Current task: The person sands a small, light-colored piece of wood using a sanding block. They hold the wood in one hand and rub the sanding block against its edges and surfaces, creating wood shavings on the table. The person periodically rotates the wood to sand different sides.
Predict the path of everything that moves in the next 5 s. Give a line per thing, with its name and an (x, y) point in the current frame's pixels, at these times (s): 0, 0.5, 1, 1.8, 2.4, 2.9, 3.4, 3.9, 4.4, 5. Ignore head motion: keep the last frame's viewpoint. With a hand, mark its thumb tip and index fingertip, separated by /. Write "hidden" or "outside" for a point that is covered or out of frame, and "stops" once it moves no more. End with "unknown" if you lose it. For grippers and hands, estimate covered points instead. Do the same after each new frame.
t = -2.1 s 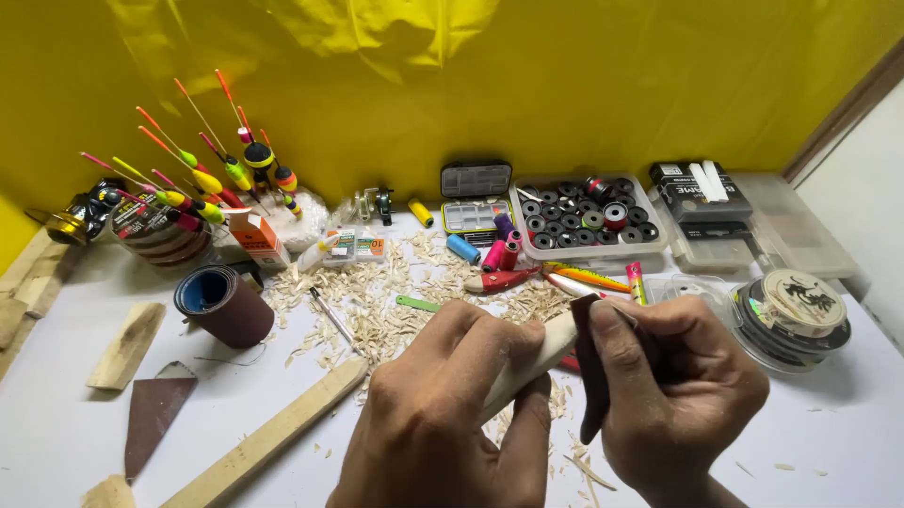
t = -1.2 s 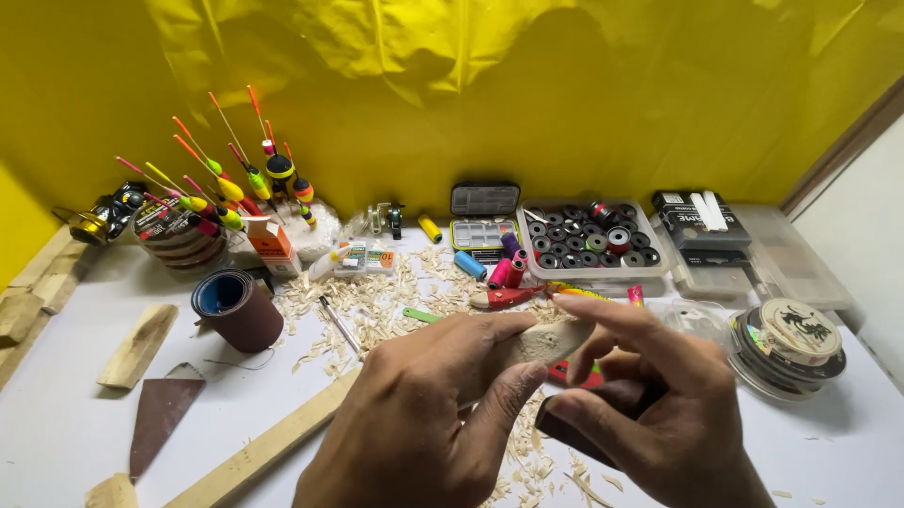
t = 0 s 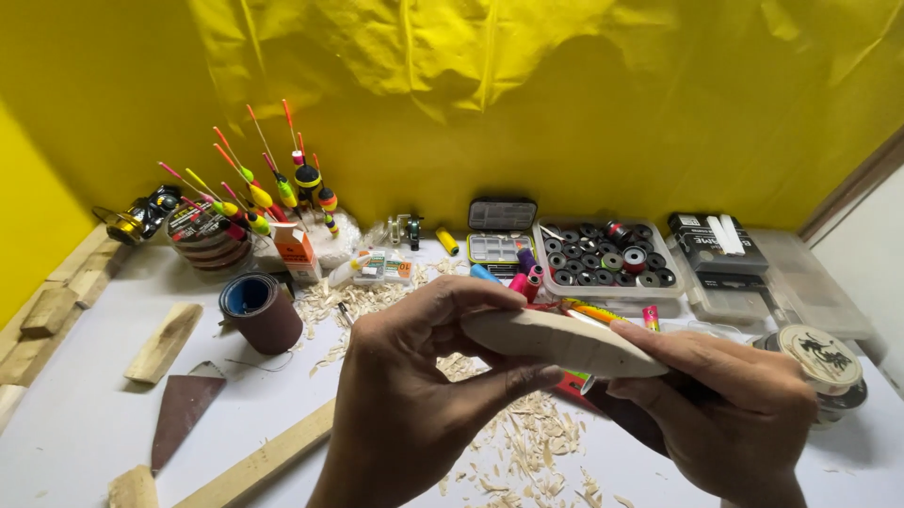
small carved wooden lure body: (562, 341) (513, 319) (587, 356) (598, 382) (602, 381) (600, 378) (603, 388) (608, 398) (604, 395) (604, 391)
folded dark brown sandpaper: (629, 415) (580, 435) (659, 415) (644, 403) (642, 403) (643, 397) (640, 404) (649, 405) (649, 403) (639, 410)
left hand: (556, 373)/(527, 312) (484, 290)/(532, 281) (582, 342)/(589, 341) (580, 355)/(567, 398) (584, 358)/(558, 401) (580, 355)/(557, 398) (580, 368)/(564, 407) (586, 372)/(566, 418) (595, 358)/(581, 401) (590, 364)/(568, 401)
right hand: (611, 374)/(630, 325) (543, 422)/(551, 373) (670, 373)/(646, 362) (668, 351)/(699, 396) (670, 356)/(698, 396) (661, 346)/(686, 380) (666, 355)/(695, 396) (676, 361)/(710, 405) (672, 360)/(697, 395) (662, 363)/(685, 403)

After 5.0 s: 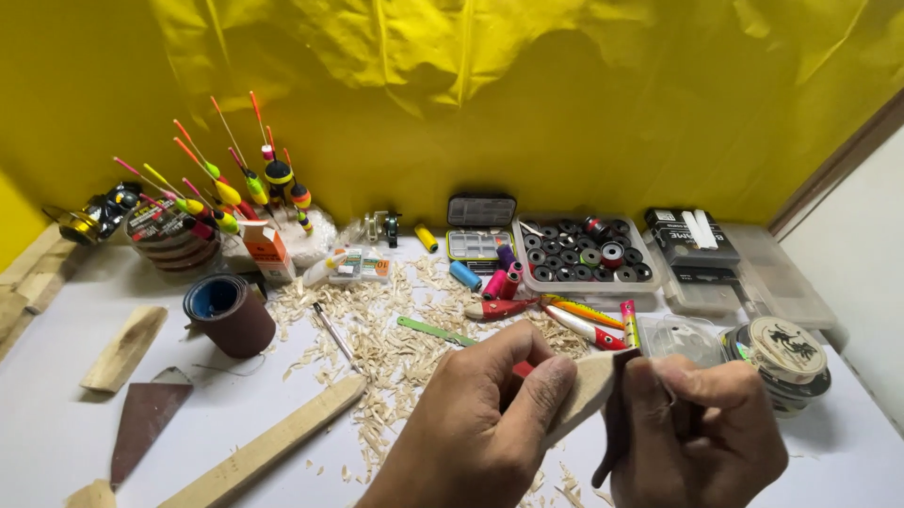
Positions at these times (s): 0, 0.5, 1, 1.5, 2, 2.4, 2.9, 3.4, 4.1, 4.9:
small carved wooden lure body: (581, 394) (574, 384) (567, 384) (586, 384) (585, 382) (593, 384) (598, 393) (584, 376) (589, 371) (590, 380)
folded dark brown sandpaper: (616, 412) (614, 400) (598, 421) (620, 418) (614, 417) (625, 411) (634, 416) (610, 417) (621, 407) (629, 408)
right hand: (639, 364)/(661, 404) (633, 345)/(655, 386) (613, 370)/(642, 400) (641, 359)/(672, 398) (641, 360)/(667, 406) (652, 353)/(674, 392) (661, 354)/(684, 391) (637, 358)/(656, 388) (644, 345)/(662, 368) (643, 343)/(668, 368)

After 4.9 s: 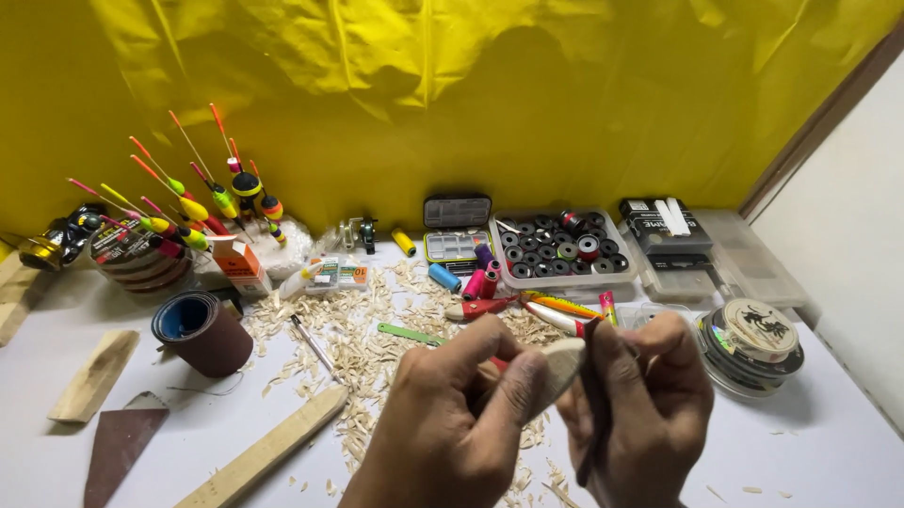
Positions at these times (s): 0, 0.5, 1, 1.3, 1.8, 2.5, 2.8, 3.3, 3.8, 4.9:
small carved wooden lure body: (555, 374) (545, 364) (550, 358) (550, 358) (552, 357) (563, 373) (562, 371) (566, 370) (549, 354) (538, 351)
folded dark brown sandpaper: (595, 399) (577, 410) (582, 415) (577, 415) (581, 412) (604, 396) (597, 399) (601, 399) (581, 412) (575, 402)
left hand: (537, 364)/(513, 401) (529, 349)/(518, 385) (531, 346)/(520, 386) (528, 348)/(517, 388) (535, 346)/(527, 382) (546, 362)/(526, 404) (542, 361)/(523, 400) (545, 363)/(528, 400) (532, 343)/(520, 376) (521, 342)/(512, 371)
right hand: (606, 333)/(630, 357) (593, 347)/(615, 376) (589, 350)/(616, 378) (587, 352)/(603, 378) (596, 347)/(610, 373) (615, 328)/(625, 355) (608, 333)/(625, 352) (608, 325)/(630, 354) (587, 340)/(606, 362) (570, 332)/(587, 356)

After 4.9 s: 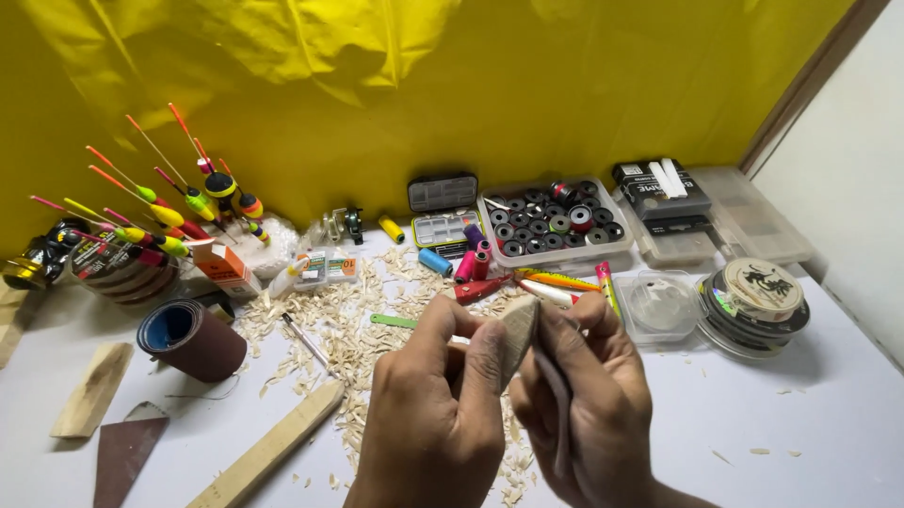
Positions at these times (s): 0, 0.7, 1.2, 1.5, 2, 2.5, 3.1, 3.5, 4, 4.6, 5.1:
small carved wooden lure body: (514, 339) (515, 334) (511, 334) (507, 332) (506, 330) (513, 332) (501, 321) (513, 336) (484, 313) (489, 346) (464, 334)
folded dark brown sandpaper: (557, 388) (554, 377) (556, 365) (544, 375) (544, 364) (551, 357) (538, 373) (558, 358) (528, 398) (529, 413) (556, 390)
left hand: (495, 330)/(489, 361) (498, 332)/(492, 350) (497, 328)/(487, 348) (492, 322)/(484, 347) (488, 321)/(478, 348) (496, 326)/(485, 351) (484, 314)/(476, 340) (499, 330)/(487, 356) (471, 307)/(471, 325) (472, 325)/(478, 351) (494, 339)/(503, 320)
right hand: (548, 314)/(566, 339) (545, 305)/(566, 343) (546, 296)/(568, 333) (535, 305)/(551, 346) (536, 295)/(551, 334) (541, 293)/(559, 328) (527, 308)/(544, 339) (543, 291)/(568, 330) (514, 323)/(542, 355) (518, 358)/(534, 285) (565, 322)/(540, 332)

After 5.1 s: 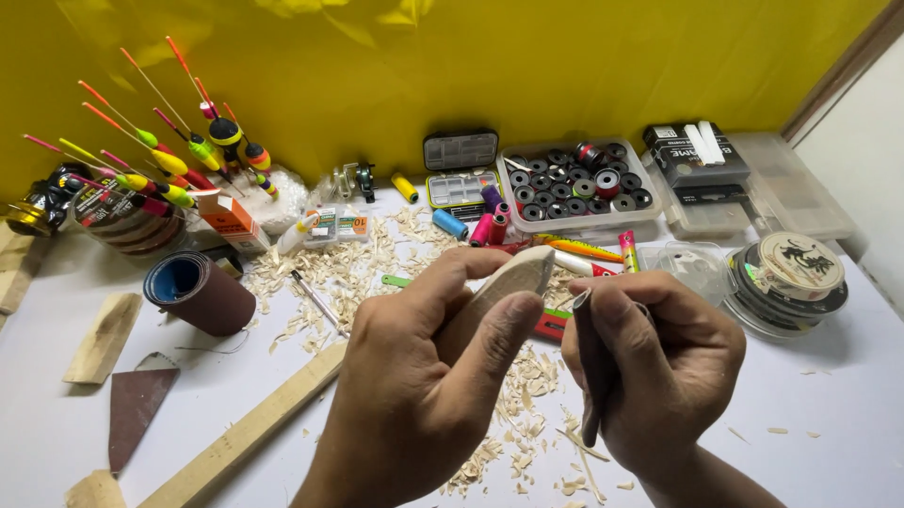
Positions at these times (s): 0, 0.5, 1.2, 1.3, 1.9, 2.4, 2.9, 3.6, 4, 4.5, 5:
small carved wooden lure body: (494, 299) (533, 302) (524, 284) (502, 279) (521, 303) (543, 331) (516, 311) (517, 322) (543, 330) (450, 325) (445, 297)
folded dark brown sandpaper: (593, 364) (608, 364) (587, 373) (583, 367) (547, 372) (562, 349) (527, 383) (539, 370) (568, 354) (524, 411) (505, 371)
left hand: (531, 307)/(537, 286) (561, 320)/(551, 293) (545, 301)/(542, 275) (525, 291)/(532, 270) (508, 273)/(500, 340) (534, 291)/(516, 363) (504, 274)/(492, 347) (510, 280)/(488, 363) (537, 294)/(507, 370) (425, 236)/(489, 317) (379, 240)/(524, 287)
right hand: (609, 290)/(577, 301) (618, 273)/(611, 317) (578, 284)/(596, 332) (580, 279)/(591, 327) (554, 293)/(570, 326) (579, 275)/(605, 320) (535, 328)/(557, 342) (549, 314)/(575, 335) (585, 290)/(604, 322) (541, 351)/(526, 379) (466, 401)/(468, 381)

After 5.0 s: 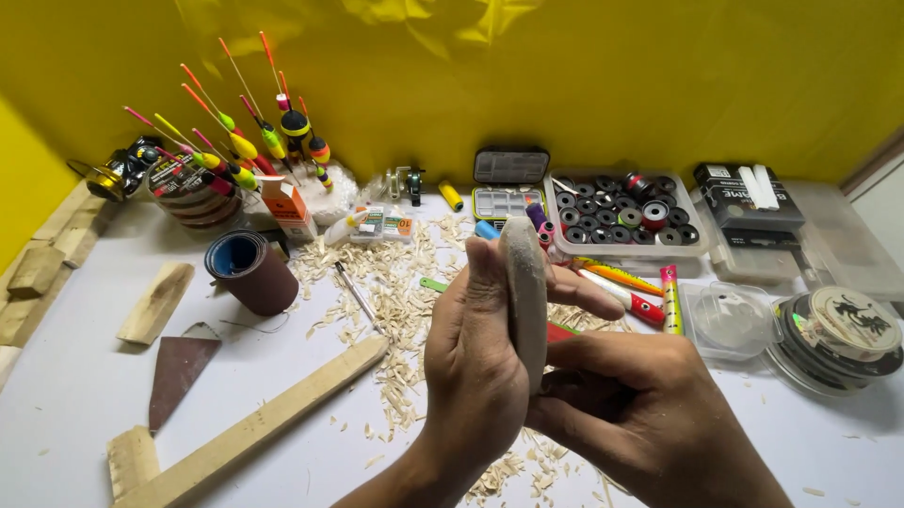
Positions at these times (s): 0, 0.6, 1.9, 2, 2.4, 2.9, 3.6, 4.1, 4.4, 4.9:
small carved wooden lure body: (527, 303) (550, 302) (514, 390) (511, 390) (484, 379) (466, 382) (511, 394) (513, 404) stops
folded dark brown sandpaper: (562, 385) (582, 389) (589, 411) (584, 407) (548, 421) (539, 427) (573, 401) (548, 408) (538, 403) (535, 401)
left hand: (475, 240)/(602, 304) (502, 252)/(605, 313) (467, 366)/(491, 362) (459, 364)/(488, 358) (488, 387)/(484, 358) (464, 378)/(460, 331) (504, 405)/(510, 380) (515, 429)/(500, 421) (515, 420)/(506, 396) (518, 416)/(503, 391)
right hand: (520, 408)/(523, 390) (545, 394)/(549, 398) (557, 412)/(559, 385) (558, 405)/(559, 381) (524, 413)/(530, 392) (509, 441)/(521, 403) (584, 378)/(585, 362) (552, 384)/(552, 375) (542, 387)/(542, 379) (537, 387)/(539, 388)

